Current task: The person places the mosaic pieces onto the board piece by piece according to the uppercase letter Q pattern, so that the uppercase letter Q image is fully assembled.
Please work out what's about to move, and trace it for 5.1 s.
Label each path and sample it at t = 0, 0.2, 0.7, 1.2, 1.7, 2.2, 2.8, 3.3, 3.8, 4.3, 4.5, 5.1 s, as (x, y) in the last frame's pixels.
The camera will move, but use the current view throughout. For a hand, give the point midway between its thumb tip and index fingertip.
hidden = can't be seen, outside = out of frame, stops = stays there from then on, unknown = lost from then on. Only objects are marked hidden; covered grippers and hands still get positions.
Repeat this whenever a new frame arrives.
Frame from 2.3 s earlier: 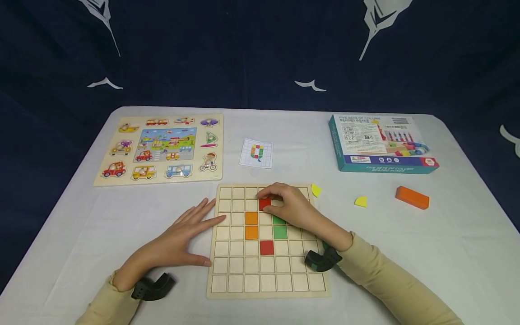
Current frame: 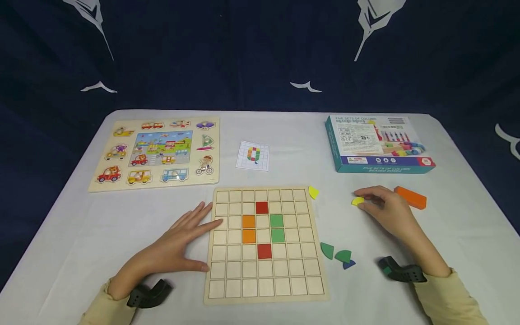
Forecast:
yellow quarter-circle tile: (357, 200) (358, 201) (361, 202) (361, 203) (328, 194) (301, 198) (289, 202) (277, 207) stops
right hand: (364, 200) (363, 201) (365, 203) (365, 203) (333, 191) (307, 194) (295, 203) (283, 208) (280, 208) (282, 208) (282, 209) (306, 187)

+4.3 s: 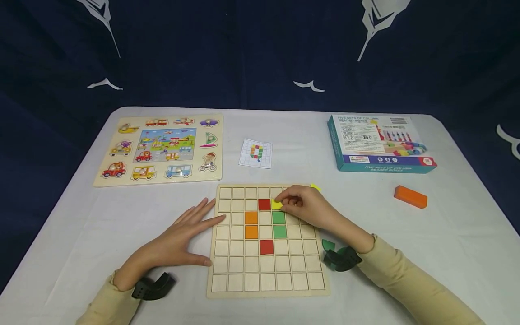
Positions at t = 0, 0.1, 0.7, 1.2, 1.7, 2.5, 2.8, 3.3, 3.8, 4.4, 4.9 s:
yellow quarter-circle tile: (316, 188) (316, 188) (316, 189) (315, 190) (315, 189) (319, 193) (319, 183) (284, 177) (252, 190) (251, 203) (251, 206)
right hand: (284, 205) (284, 206) (309, 184) (324, 184) (321, 189) (329, 190) (330, 182) (295, 174) (263, 187) (260, 198) (260, 201)

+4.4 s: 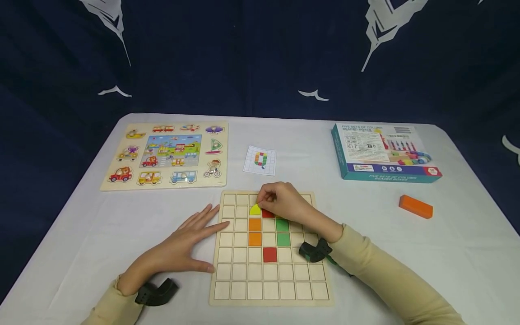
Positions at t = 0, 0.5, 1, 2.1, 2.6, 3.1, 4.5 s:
green quarter-circle tile: (331, 255) (331, 255) (331, 255) (331, 255) (331, 253) (335, 248) (265, 242)
right hand: (264, 205) (264, 209) (286, 199) (342, 247) (334, 255) (340, 252) (271, 239)

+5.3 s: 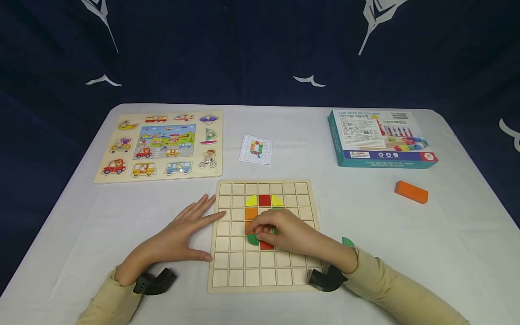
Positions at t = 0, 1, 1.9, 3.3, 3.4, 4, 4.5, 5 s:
green quarter-circle tile: (348, 242) (348, 242) hidden (349, 241) (349, 240) (349, 239) (347, 222) (320, 207)
right hand: (256, 236) (257, 240) (266, 231) (355, 244) (355, 241) (356, 240) (357, 224) (330, 206)

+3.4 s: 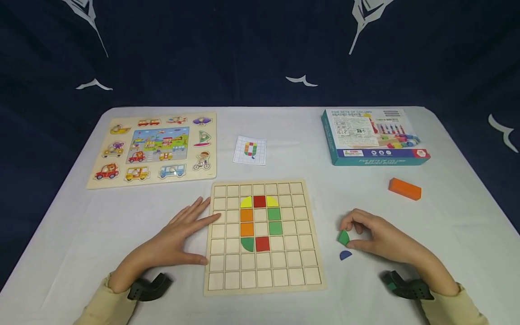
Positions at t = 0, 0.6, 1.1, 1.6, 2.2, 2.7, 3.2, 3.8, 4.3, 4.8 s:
green quarter-circle tile: (344, 238) (343, 238) (342, 220) (313, 207) (288, 233) (283, 236) (278, 239) (276, 245) stops
right hand: (350, 240) (351, 238) (351, 222) (324, 205) (296, 232) (292, 235) (287, 237) (284, 243) (283, 240) (284, 238)

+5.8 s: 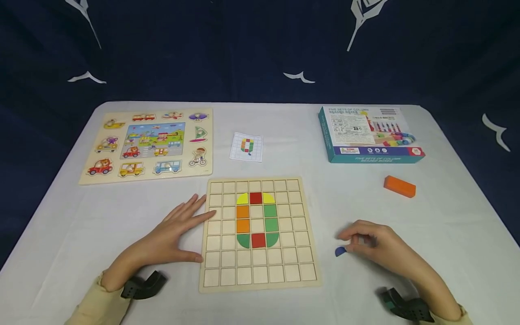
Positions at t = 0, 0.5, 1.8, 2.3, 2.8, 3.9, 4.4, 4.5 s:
blue semicircle tile: (340, 251) (339, 250) (336, 247) (325, 236) (291, 238) (280, 251) (275, 254) (274, 254)
right hand: (348, 245) (347, 252) (343, 248) (332, 236) (300, 236) (289, 250) (283, 254) (281, 255)

